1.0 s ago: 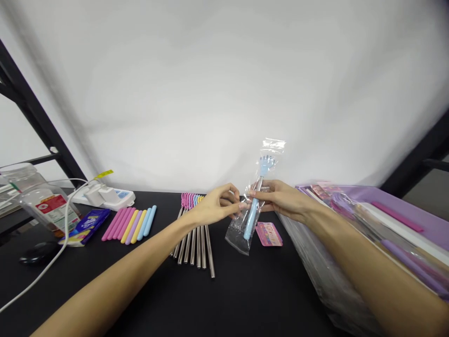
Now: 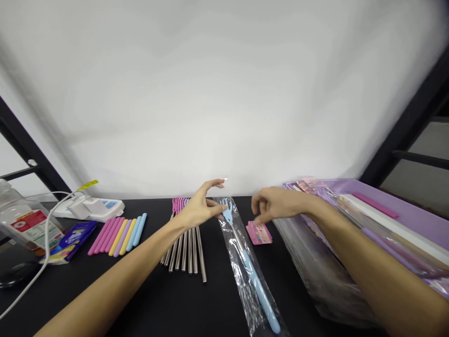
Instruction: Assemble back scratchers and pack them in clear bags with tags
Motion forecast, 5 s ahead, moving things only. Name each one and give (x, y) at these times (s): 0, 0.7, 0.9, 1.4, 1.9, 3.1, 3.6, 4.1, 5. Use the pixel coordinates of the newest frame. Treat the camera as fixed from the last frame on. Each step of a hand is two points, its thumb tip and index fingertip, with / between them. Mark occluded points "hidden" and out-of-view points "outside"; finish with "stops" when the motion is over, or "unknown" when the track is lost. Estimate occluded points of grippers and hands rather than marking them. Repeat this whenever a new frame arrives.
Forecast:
blue back scratcher: (247, 262) (245, 261) (244, 260) (237, 266) (234, 268) (231, 275) (231, 279) (231, 272) (237, 270)
clear plastic bag: (246, 264) (246, 269) (246, 268) (238, 271) (235, 270) (230, 273) (230, 275) (229, 270) (237, 268)
pink paper tag: (260, 232) (260, 232) (260, 232) (264, 229) (262, 220) (238, 195) (246, 195) (241, 198) (239, 195)
left hand: (228, 206)/(225, 182) (236, 205)/(233, 197) (238, 212)/(232, 197) (237, 206)/(231, 198) (236, 212)/(232, 201) (240, 221)/(235, 186) (242, 223)/(236, 197) (242, 218)/(231, 192) (240, 211)/(226, 187)
right hand: (253, 230)/(257, 219) (268, 252)/(259, 224) (270, 252)/(259, 223) (261, 238)/(264, 228) (263, 230)/(259, 218) (239, 194)/(240, 196) (241, 193)/(246, 189) (241, 190)/(243, 197) (242, 191)/(242, 192)

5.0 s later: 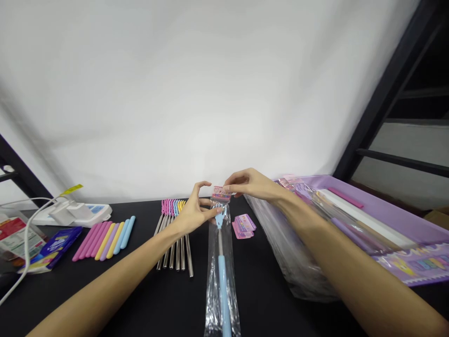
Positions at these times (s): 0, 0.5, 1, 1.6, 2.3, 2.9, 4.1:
blue back scratcher: (222, 264) (221, 265) (217, 255) (224, 227) (334, 195) (321, 217) (312, 205)
clear plastic bag: (221, 262) (219, 263) (214, 256) (224, 229) (334, 194) (321, 215) (312, 203)
pink paper tag: (222, 194) (225, 192) (229, 190) (211, 168) (278, 148) (283, 176) (281, 174)
left hand: (224, 209)/(212, 187) (231, 217)/(226, 216) (231, 206)/(226, 214) (221, 183)/(216, 194) (300, 172)/(297, 178) (300, 205)/(302, 205) (267, 203)/(271, 203)
right hand: (226, 190)/(226, 191) (227, 190)/(227, 178) (228, 188)/(230, 186) (223, 214)/(229, 217) (315, 185)/(322, 190) (326, 211)/(320, 205) (311, 205)/(317, 202)

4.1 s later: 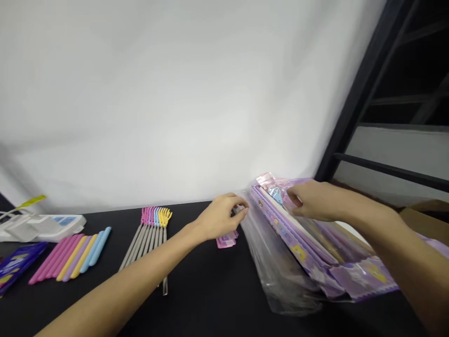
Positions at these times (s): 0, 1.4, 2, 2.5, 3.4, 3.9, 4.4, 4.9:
blue back scratcher: (291, 212) hidden hidden (282, 205) stops
clear plastic bag: (291, 210) hidden hidden (282, 203) stops
telescopic metal rod with yellow claw: (165, 239) (167, 249) (167, 245) (168, 242) (178, 233) (163, 242) (161, 243) (164, 237)
yellow handle grip: (84, 256) hidden (87, 260) (92, 248) (128, 231) (117, 240) stops
left hand: (247, 211)/(252, 210) (118, 234)/(108, 225) (91, 238)/(89, 243) (99, 232)/(104, 223) (138, 217)/(143, 217) (124, 223)/(131, 220) stops
right hand: (292, 211)/(297, 208) (168, 240)/(169, 226) (166, 237)/(169, 224) (166, 232)/(170, 220) (174, 226)/(177, 212) (162, 232)/(165, 222) (160, 234)/(163, 222) (161, 228)/(166, 216)

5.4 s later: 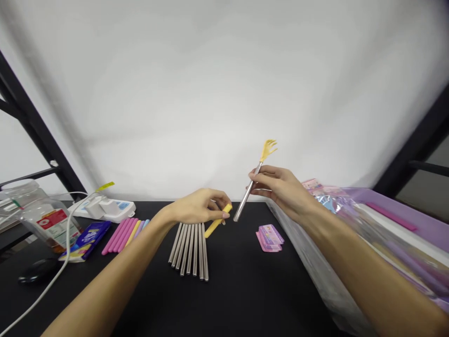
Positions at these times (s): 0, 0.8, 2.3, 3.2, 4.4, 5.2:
telescopic metal rod with yellow claw: (253, 182) (270, 191) (260, 200) (276, 200) (262, 207) (248, 200)
yellow handle grip: (217, 221) (222, 233) (219, 203) (234, 206) (234, 210) (224, 201)
left hand: (231, 218)/(233, 213) (243, 225)/(235, 224) (235, 207)/(226, 217) (241, 206)/(236, 216) (245, 211)/(234, 206) (235, 205)/(227, 204)
right hand: (247, 175)/(249, 178) (265, 188)/(268, 188) (267, 203)/(285, 213) (276, 208)/(288, 215) (261, 207)/(275, 218) (247, 203)/(260, 213)

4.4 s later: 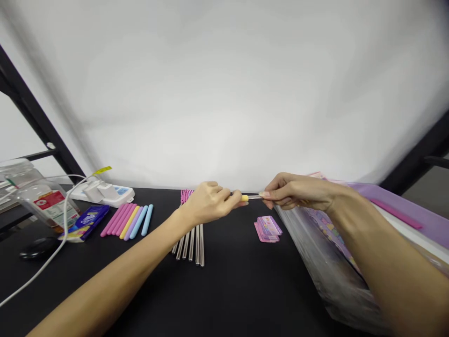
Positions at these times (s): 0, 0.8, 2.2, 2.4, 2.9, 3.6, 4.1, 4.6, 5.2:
telescopic metal rod with yellow claw: (262, 197) (248, 189) (246, 191) (236, 189) (225, 185) (195, 174) (221, 180) (245, 182) (245, 190)
yellow handle grip: (233, 198) (224, 189) (196, 185) (169, 188) (144, 179) (80, 157) (138, 176) (192, 178) (206, 188)
left hand: (244, 200)/(233, 195) (235, 193)/(226, 192) (216, 191)/(209, 195) (227, 193)/(224, 191) (212, 183)/(207, 184) (184, 167)/(182, 171) (196, 176)/(190, 179) (193, 180)/(187, 183) (222, 192)/(212, 194)
right hand: (261, 197)/(276, 209) (247, 192)/(260, 203) (258, 201)/(272, 206) (249, 200)/(272, 199) (257, 193)/(281, 195) (262, 190)/(280, 192) (265, 189)/(277, 193) (268, 188)/(279, 193) (256, 194)/(261, 201)

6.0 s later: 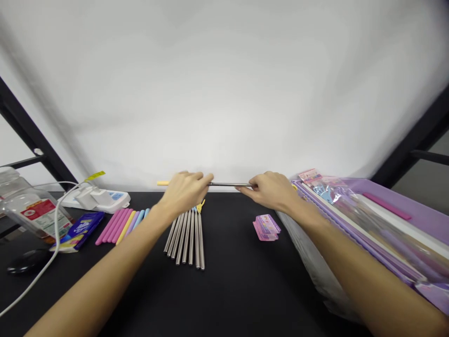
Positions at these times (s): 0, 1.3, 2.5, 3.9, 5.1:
telescopic metal rod with yellow claw: (230, 184) (199, 178) (242, 186) (206, 186) (223, 190)
yellow handle grip: (167, 183) (95, 173) (200, 185) (117, 189) (172, 191)
left hand: (203, 183)/(203, 183) (185, 173)/(183, 176) (201, 188)/(196, 191) (208, 185)/(205, 186) (212, 190)/(208, 191)
right hand: (241, 186)/(261, 196) (255, 184)/(270, 193) (260, 189)/(260, 196) (257, 186)/(261, 196) (243, 190)/(247, 199)

